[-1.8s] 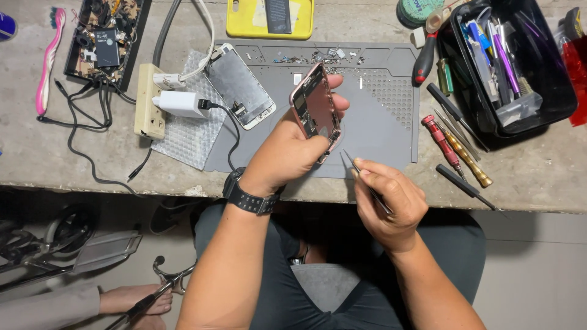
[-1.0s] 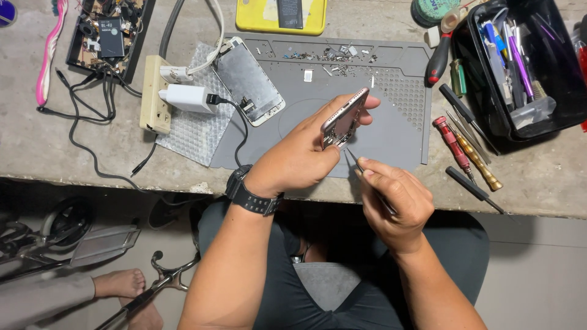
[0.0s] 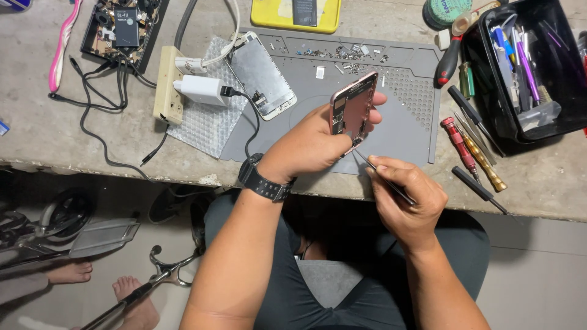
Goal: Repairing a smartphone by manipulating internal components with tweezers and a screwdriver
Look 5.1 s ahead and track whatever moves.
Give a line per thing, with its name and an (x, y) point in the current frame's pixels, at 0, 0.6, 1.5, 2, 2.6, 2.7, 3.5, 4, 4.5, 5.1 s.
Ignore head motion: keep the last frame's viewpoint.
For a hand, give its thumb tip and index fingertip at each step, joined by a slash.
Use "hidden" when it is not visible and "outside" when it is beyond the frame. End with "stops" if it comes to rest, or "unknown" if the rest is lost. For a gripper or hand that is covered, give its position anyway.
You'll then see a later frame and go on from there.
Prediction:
metal tweezers: (383, 178) (382, 177) (381, 177) (383, 176) (500, 157) (492, 157) (439, 152) stops
gold screwdriver: (481, 160) (481, 160) (481, 160) (481, 160) (481, 160) (481, 160) (481, 160) (481, 160) (493, 160) (511, 156)
slim black screwdriver: (479, 189) (479, 189) (479, 189) (479, 189) (479, 189) (479, 189) (479, 189) (478, 180) (463, 174) (463, 174)
left hand: (361, 131)/(381, 102) (362, 130)/(384, 103) (365, 130)/(384, 103) (356, 134)/(384, 104) (361, 132)/(381, 107) (361, 133)/(382, 107) (341, 147)/(377, 104) stops
right hand: (369, 171)/(379, 174) (366, 172)/(376, 173) (366, 171)/(375, 173) (368, 171)/(380, 173) (489, 155)/(490, 150) (472, 157)/(481, 145) (523, 180)/(521, 170) (475, 195)/(479, 184) (512, 173)/(512, 166) (524, 178)/(530, 160)

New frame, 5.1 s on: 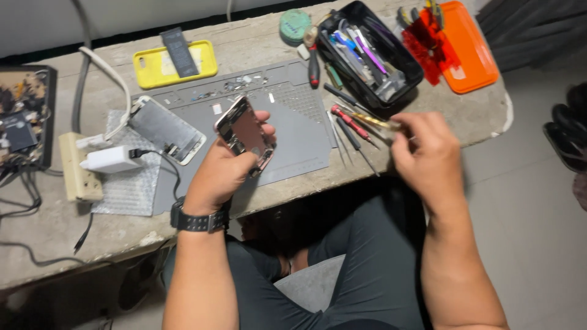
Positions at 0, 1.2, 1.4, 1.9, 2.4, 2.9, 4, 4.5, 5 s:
gold screwdriver: (377, 122) (302, 116) (286, 123) (280, 132) (276, 134) (274, 135) (252, 146) (254, 140) (255, 138)
left hand: (254, 163)/(264, 115) (260, 148)/(264, 117) (250, 156)/(269, 126) (247, 160)/(258, 110) (247, 160)/(256, 110) (247, 161)/(257, 111) (247, 159)/(257, 110) (246, 159)/(257, 112) (247, 160)/(258, 116)
right hand: (398, 134)/(393, 119) (292, 136)/(315, 93) (280, 142)/(301, 101) (273, 151)/(293, 111) (269, 150)/(287, 112) (268, 151)/(284, 112) (253, 145)/(249, 125) stops

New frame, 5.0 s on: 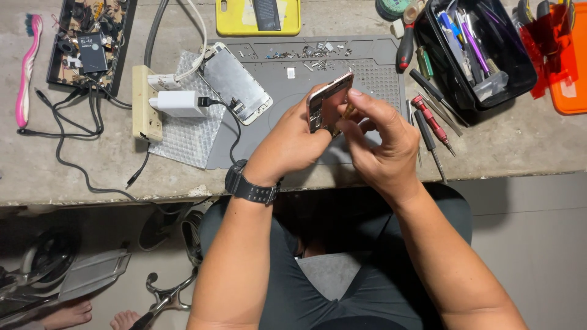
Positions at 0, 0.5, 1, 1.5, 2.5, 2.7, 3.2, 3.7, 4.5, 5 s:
opened pink phone housing: (329, 105) (328, 107) (328, 107) (328, 107) (330, 106) (331, 108) (331, 110) (329, 105) (328, 105) (343, 114)
gold screwdriver: (345, 112) (345, 117) (343, 119) (341, 123) (342, 120) (345, 120) (340, 121) (379, 119) (396, 111) (409, 101)
left hand: (320, 133)/(345, 88) (322, 131)/(347, 89) (322, 132)/(347, 89) (324, 133)/(347, 87) (324, 133)/(346, 85) (323, 136)/(347, 87) (322, 138)/(348, 87) (319, 133)/(339, 94) (357, 116)/(329, 66) (373, 142)/(348, 75)
right hand: (337, 117)/(348, 93) (337, 122)/(348, 99) (336, 124)/(346, 101) (336, 124)/(341, 102) (335, 125)/(345, 104) (335, 123)/(350, 102) (335, 124)/(345, 104) (360, 121)/(405, 87) (374, 115)/(379, 100) (393, 109)/(390, 98)

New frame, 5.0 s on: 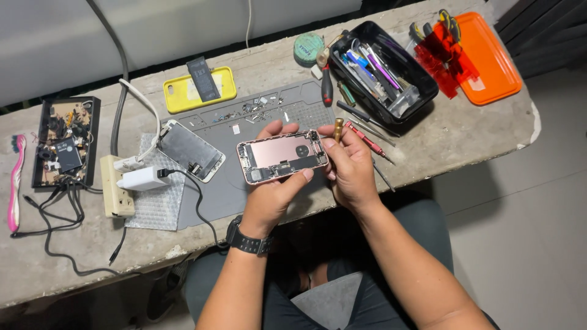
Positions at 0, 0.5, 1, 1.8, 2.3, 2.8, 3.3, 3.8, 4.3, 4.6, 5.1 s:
opened pink phone housing: (283, 156) (282, 158) (282, 155) (279, 153) (284, 158) (291, 168) (293, 171) (288, 168) (287, 170) (286, 170) (281, 166)
left hand: (310, 174)/(275, 125) (311, 176)/(282, 129) (308, 172)/(282, 129) (300, 166)/(283, 131) (312, 178)/(284, 131) (320, 187)/(296, 135) (320, 189)/(300, 137) (314, 188)/(295, 133) (312, 188)/(295, 133) (309, 191)/(296, 133) (304, 192)/(289, 131)
right hand: (326, 140)/(322, 131) (325, 143)/(322, 133) (325, 141)/(322, 133) (325, 143)/(323, 136) (326, 140)/(323, 135) (324, 137)/(324, 136) (315, 140)/(319, 137) (322, 140)/(319, 134) (320, 142)/(318, 136) (321, 145)/(322, 141) (321, 145)/(318, 143)

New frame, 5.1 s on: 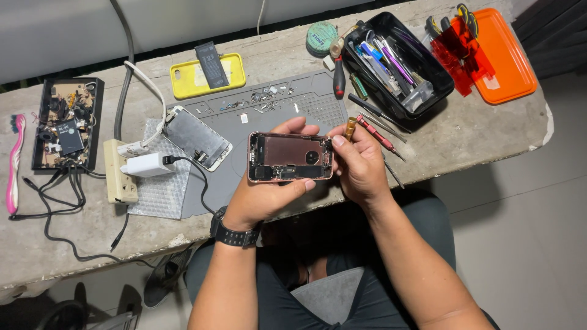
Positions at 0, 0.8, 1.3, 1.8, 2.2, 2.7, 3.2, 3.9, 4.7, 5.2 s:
opened pink phone housing: (291, 157) (291, 157) (290, 154) (286, 162) (277, 167) (280, 169) (280, 168) (284, 166) (273, 139) (297, 160)
gold screwdriver: (349, 130) (350, 130) (352, 131) (347, 136) (331, 141) (327, 138) (350, 125) (340, 150) (308, 165) (339, 133)
left hand: (315, 184)/(302, 121) (315, 185)/(302, 122) (309, 185)/(289, 117) (248, 141)/(242, 116) (288, 180)/(279, 147) (289, 192)/(288, 152) (289, 188)/(289, 157) (293, 188)/(292, 149) (286, 136)/(260, 112) (261, 150)/(266, 135)
right hand: (332, 137)/(329, 135) (329, 139)/(329, 135) (329, 139)/(329, 135) (326, 144)/(327, 140) (315, 147)/(314, 141) (311, 144)/(309, 141) (340, 132)/(337, 128) (333, 148)/(329, 145) (298, 170)/(296, 154) (327, 136)/(327, 121)

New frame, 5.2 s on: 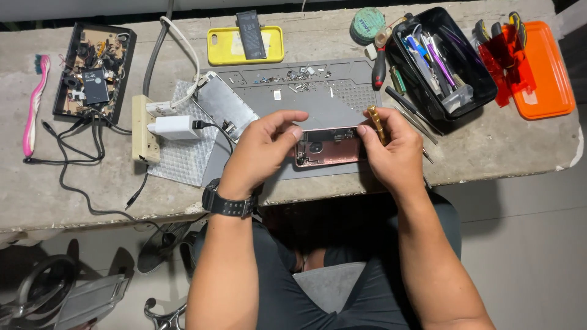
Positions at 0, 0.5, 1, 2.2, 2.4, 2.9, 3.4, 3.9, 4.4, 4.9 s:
opened pink phone housing: (330, 147) (335, 146) (343, 148) stops
gold screwdriver: (377, 126) (388, 128) (407, 124) (392, 139) (392, 140) (415, 132) (410, 131) (394, 110) (389, 111) (388, 111)
left hand: (296, 132)/(303, 117) (298, 133)/(309, 124) (305, 137)/(315, 128) (301, 160)/(304, 132) stops
right hand: (364, 127)/(367, 112) (378, 130)/(374, 123) (397, 128)/(387, 117) (376, 142)/(377, 125) (375, 142)/(376, 126) (411, 128)/(403, 121) (392, 124)/(404, 118) (376, 104)/(382, 99) (371, 106)/(375, 101) (371, 106)/(375, 101)

